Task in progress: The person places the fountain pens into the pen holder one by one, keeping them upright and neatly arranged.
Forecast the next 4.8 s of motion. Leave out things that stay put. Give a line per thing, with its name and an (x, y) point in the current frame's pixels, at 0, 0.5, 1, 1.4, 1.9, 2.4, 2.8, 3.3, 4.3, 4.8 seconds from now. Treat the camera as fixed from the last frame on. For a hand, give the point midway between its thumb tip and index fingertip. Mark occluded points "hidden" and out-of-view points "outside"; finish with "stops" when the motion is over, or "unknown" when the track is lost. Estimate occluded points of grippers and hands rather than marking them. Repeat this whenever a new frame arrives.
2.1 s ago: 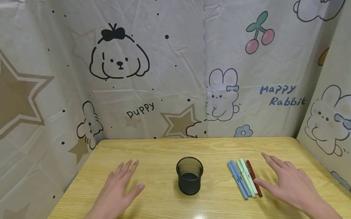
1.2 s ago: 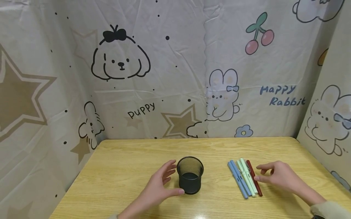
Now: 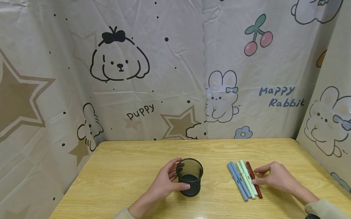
dark red fountain pen: (254, 179) (259, 180) (260, 179) (263, 180) (265, 181) (267, 181) (267, 181) (267, 182) (268, 179) (262, 177)
right hand: (250, 174) (255, 175) (255, 175) (258, 176) (258, 177) (260, 178) (260, 179) (261, 179) (262, 176) (256, 173)

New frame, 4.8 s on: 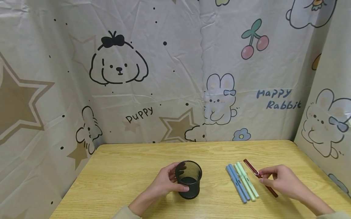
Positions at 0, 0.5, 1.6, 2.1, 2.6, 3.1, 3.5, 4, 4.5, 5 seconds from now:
dark red fountain pen: (261, 178) (254, 177) (237, 171) (227, 167) (218, 164) (211, 158) (205, 155) (198, 155) (193, 159) (189, 163)
right hand: (255, 175) (248, 174) (233, 168) (223, 166) (215, 164) (207, 159) (202, 155) (195, 156) (190, 159) (187, 162)

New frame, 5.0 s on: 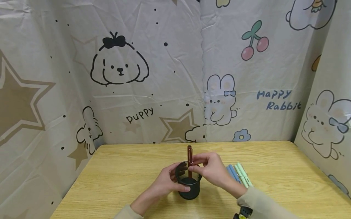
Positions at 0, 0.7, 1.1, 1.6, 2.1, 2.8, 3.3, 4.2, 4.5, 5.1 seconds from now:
dark red fountain pen: (190, 164) (189, 167) (188, 174) stops
pale green fountain pen: (246, 176) (246, 176) (246, 176) (246, 176) (246, 176) (246, 176) (250, 180) (254, 181) (258, 182) (260, 184)
right hand: (187, 163) (186, 166) (187, 168) (208, 162) (228, 164) (243, 173) (245, 178) (250, 180) (254, 181) (254, 182)

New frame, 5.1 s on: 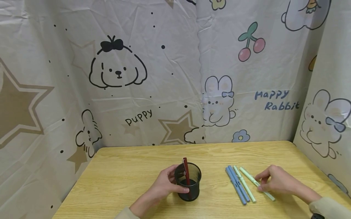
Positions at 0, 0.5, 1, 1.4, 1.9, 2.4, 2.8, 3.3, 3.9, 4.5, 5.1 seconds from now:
pale green fountain pen: (257, 184) (258, 184) (258, 185) (258, 185) (259, 185) (258, 181) (254, 178) (247, 176) (238, 173) (230, 169) (219, 166)
right hand: (253, 182) (254, 184) (253, 184) (253, 183) (253, 183) (252, 179) (248, 176) (242, 174) (234, 171) (227, 169) (217, 165)

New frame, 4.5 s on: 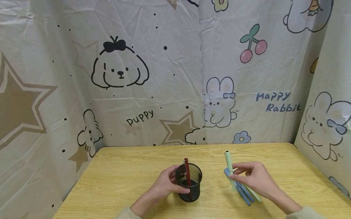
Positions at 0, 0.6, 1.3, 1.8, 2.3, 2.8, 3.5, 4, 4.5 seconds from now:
pale green fountain pen: (231, 170) (220, 167) (208, 162) (201, 160) (193, 164) (189, 167) (186, 170) (186, 178) (186, 178)
right hand: (228, 170) (218, 166) (207, 161) (199, 160) (191, 163) (187, 166) (184, 170) (189, 170) (213, 166)

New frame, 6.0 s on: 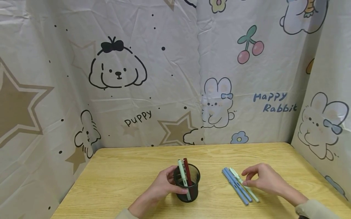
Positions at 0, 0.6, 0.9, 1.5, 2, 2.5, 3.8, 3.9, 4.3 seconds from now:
pale green fountain pen: (245, 185) (245, 185) (247, 184) (248, 184) (250, 184) stops
right hand: (239, 178) (240, 182) (241, 182) (242, 182) (244, 182) stops

